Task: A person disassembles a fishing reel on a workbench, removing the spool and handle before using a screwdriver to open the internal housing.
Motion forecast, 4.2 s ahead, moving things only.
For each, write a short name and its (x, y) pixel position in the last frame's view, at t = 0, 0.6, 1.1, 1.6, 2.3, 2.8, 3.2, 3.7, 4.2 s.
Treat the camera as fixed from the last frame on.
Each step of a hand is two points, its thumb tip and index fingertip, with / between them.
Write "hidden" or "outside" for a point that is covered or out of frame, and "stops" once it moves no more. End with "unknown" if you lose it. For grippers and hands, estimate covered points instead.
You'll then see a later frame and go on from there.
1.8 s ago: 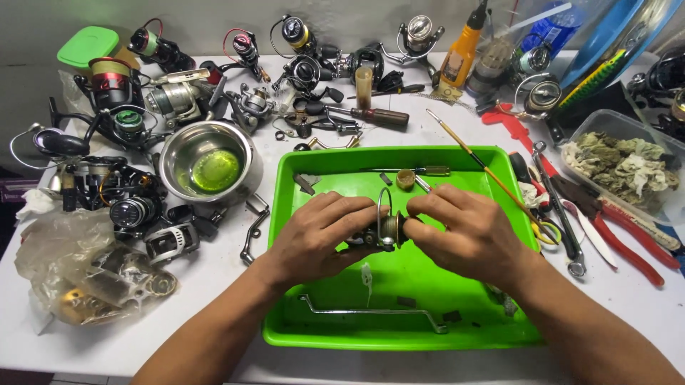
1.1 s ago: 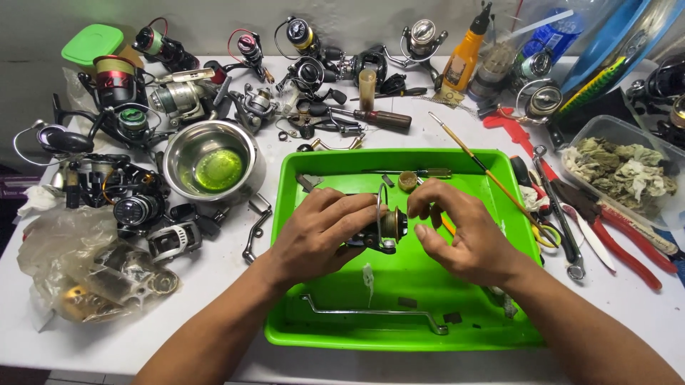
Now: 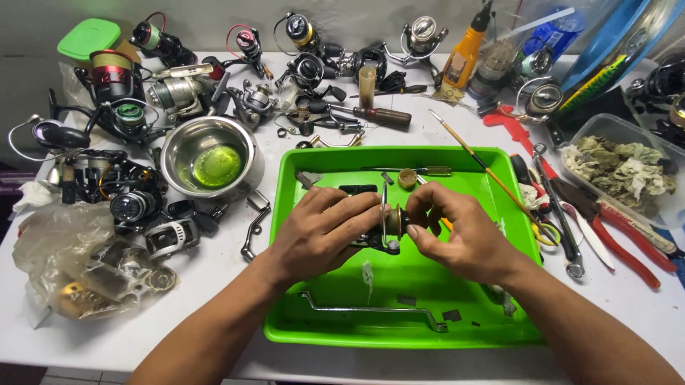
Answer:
left hand: (371, 231)/(386, 208) (365, 229)/(382, 210) (372, 231)/(381, 211) (375, 228)/(382, 205) (377, 234)/(381, 204) (384, 244)/(385, 210) (380, 238)/(382, 204) (377, 238)/(379, 203) (382, 246)/(382, 207)
right hand: (413, 231)/(410, 219) (410, 231)/(407, 217) (415, 226)/(411, 226) (418, 219)/(415, 210) (412, 219)/(410, 217) (415, 218)/(411, 229) (409, 229)/(405, 215) (414, 230)/(408, 221) (397, 250)/(392, 196)

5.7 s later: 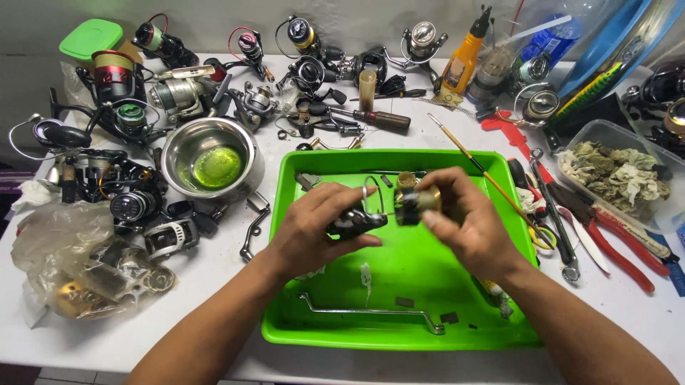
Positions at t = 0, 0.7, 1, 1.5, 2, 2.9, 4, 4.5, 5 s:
black spinning reel body: (352, 220) (354, 217) (349, 210) (348, 212) (343, 203) (291, 175) (360, 210) (344, 203) (352, 199)
black and gold reel spool: (415, 205) (454, 200) (452, 208) (453, 221) (441, 218) (340, 187) hidden hidden hidden
left hand: (376, 240)/(372, 187) (364, 240)/(367, 191) (359, 228)/(357, 191) (357, 236)/(351, 192) (359, 223)/(348, 188) (271, 145)/(274, 144) (348, 204)/(358, 167) (319, 191)/(351, 161) (341, 206)/(353, 159)
right hand: (431, 218)/(423, 189) (462, 170)/(421, 190) (458, 175)/(416, 198) (440, 193)/(418, 238) (435, 183)/(408, 218) (335, 193)/(342, 170) (437, 222)/(427, 191) unknown

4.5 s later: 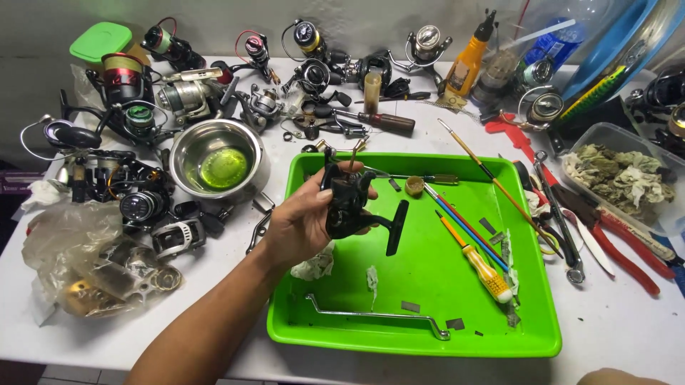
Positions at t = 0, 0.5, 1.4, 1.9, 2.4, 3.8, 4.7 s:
black spinning reel body: (349, 205) (357, 201) (346, 199) (350, 208) (349, 207) (335, 195) (336, 199)
left hand: (325, 193)/(356, 163) (347, 208)/(359, 161) (322, 190)/(353, 161) (338, 200)/(368, 177) (345, 210)/(367, 192) (326, 189)/(340, 171) (327, 199)/(344, 174)

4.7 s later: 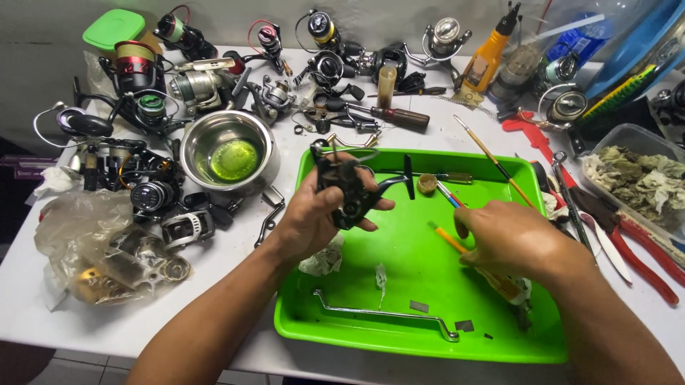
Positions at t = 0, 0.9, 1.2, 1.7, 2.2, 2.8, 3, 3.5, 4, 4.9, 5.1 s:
black spinning reel body: (347, 194) (342, 189) (342, 184) (362, 201) (364, 209) (358, 201) (354, 216) (351, 210) (365, 202) (377, 226) (379, 231)
yellow screwdriver with orange shaft: (487, 273) (445, 244) (440, 246) (441, 254) (445, 237) (467, 214) (478, 197) (469, 191) (466, 195) (455, 203) (454, 208)
left hand: (339, 193)/(356, 169) (322, 175)/(334, 156) (349, 197)/(346, 159) (385, 235)/(364, 184) (385, 235)/(363, 194) (373, 219)/(361, 185) (360, 206)/(369, 186) (351, 191)/(361, 187) (389, 237)/(374, 182) (397, 268)/(376, 201) (391, 269)/(392, 199)
right hand: (466, 265)/(471, 240) (433, 251)/(408, 234) (428, 252)/(402, 237) (433, 258)/(424, 257) (439, 241)/(419, 228) (434, 220)/(438, 208) (443, 194)/(455, 209) (454, 205)/(441, 174) (434, 208)/(426, 173) (423, 209)/(409, 183) (421, 215)/(408, 193)

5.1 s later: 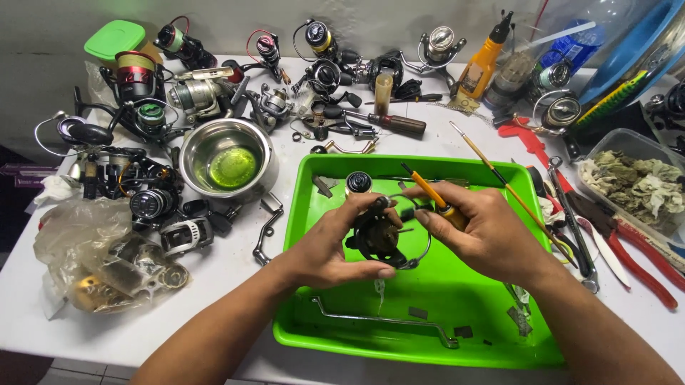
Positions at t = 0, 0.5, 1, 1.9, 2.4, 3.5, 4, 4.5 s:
black spinning reel body: (377, 235) (378, 263) (379, 263) (376, 268) (367, 229) (349, 212) (348, 211) (351, 204)
yellow screwdriver with orange shaft: (447, 212) (451, 219) (462, 230) (463, 229) (452, 234) (417, 236) (417, 244) (415, 246)
left hand: (389, 274)/(389, 203) (358, 282)/(401, 224) (360, 285)/(404, 225) (355, 287)/(408, 228) (365, 264)/(396, 199) (334, 235)/(377, 175) (339, 234)/(371, 170) (338, 193)/(351, 153)
right hand: (419, 219)/(405, 197) (412, 236)/(413, 222) (417, 232)/(417, 222) (415, 232)/(410, 213) (408, 253)/(409, 241) (419, 248)/(416, 238) (418, 256)/(410, 235) (418, 259)/(402, 218)

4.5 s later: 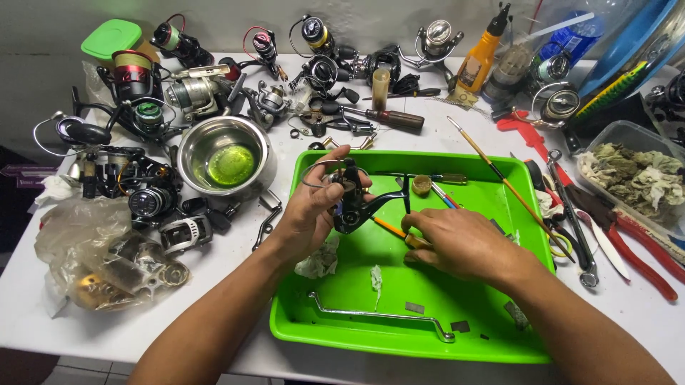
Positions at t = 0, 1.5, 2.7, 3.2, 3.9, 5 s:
black spinning reel body: (349, 200) (318, 194) (320, 191) (315, 194) (331, 209) (358, 217)
yellow screwdriver with orange shaft: (413, 242) (421, 205) stops
black and orange screwdriver: (535, 175) (535, 175) (535, 175) (559, 145) (588, 109) (427, 118)
crumpled white tissue wad: hidden hidden (597, 214) (475, 188) (490, 188) (490, 188)
left hand: (335, 189)/(349, 149) (300, 159)/(311, 151) (309, 153)/(323, 148) (303, 155)/(321, 152) (321, 158)/(350, 169) (363, 173)/(371, 173)
right hand: (417, 254)/(401, 214) (602, 205)/(606, 200) (592, 210)/(589, 203) (477, 186)/(476, 166) (553, 132)/(578, 128) (419, 165)/(417, 147)

